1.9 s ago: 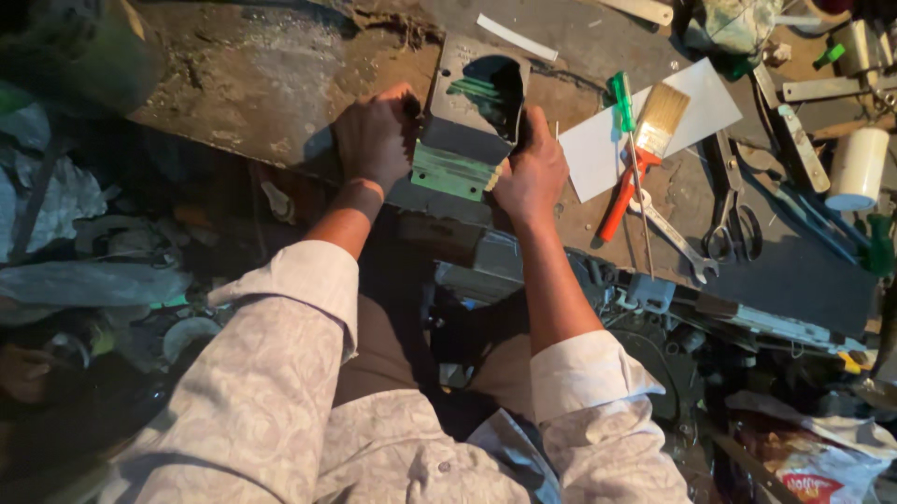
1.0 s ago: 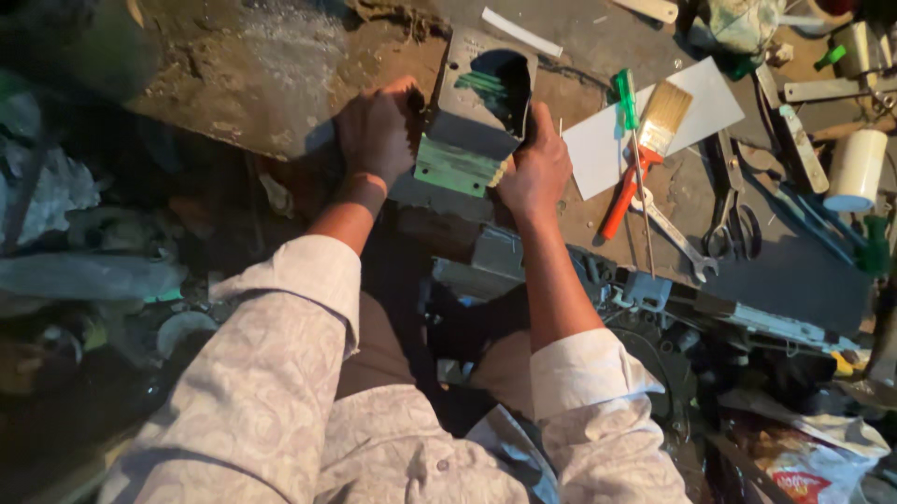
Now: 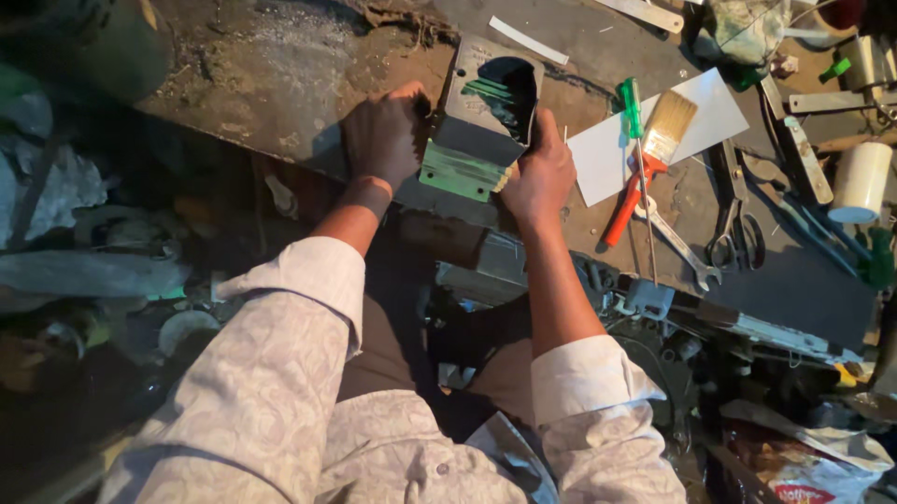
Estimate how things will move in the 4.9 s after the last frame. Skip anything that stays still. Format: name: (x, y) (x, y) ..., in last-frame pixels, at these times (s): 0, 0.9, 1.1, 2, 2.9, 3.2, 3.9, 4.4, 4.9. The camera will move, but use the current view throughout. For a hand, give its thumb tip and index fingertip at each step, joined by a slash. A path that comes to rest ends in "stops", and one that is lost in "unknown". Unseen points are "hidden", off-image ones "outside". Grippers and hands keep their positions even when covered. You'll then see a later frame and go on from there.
right hand: (496, 135)/(523, 119) (501, 140)/(529, 120) (502, 142)/(529, 121) (503, 140)/(530, 126) (508, 145)/(536, 128) (508, 143)/(532, 121) (521, 160)/(530, 115) (513, 155)/(532, 119) (512, 154)/(531, 115)

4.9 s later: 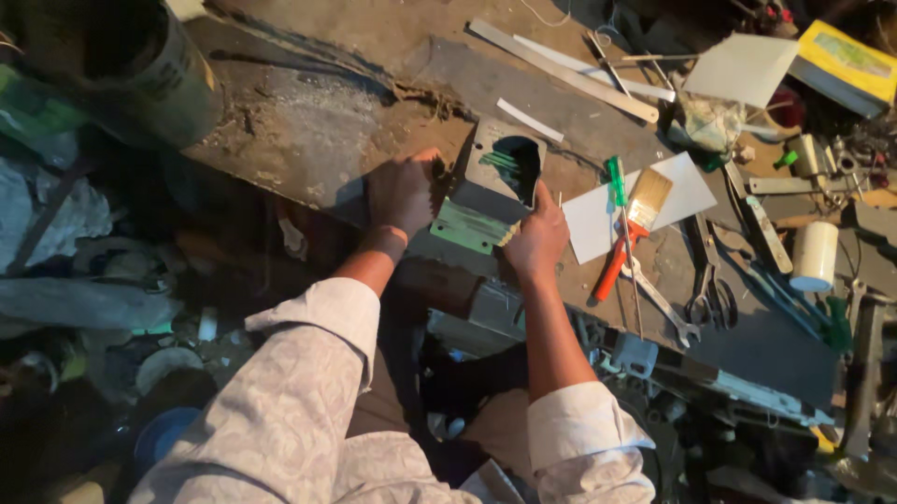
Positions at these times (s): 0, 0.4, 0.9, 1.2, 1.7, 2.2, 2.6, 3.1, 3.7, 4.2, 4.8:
right hand: (509, 212)/(527, 180) (515, 214)/(534, 178) (514, 213)/(537, 177) (514, 211)/(543, 175) (524, 214)/(539, 174) (512, 207)/(530, 177) (520, 216)/(533, 178) (513, 209)/(532, 180) (524, 212)/(535, 174) (528, 218)/(538, 174) (518, 214)/(534, 172)

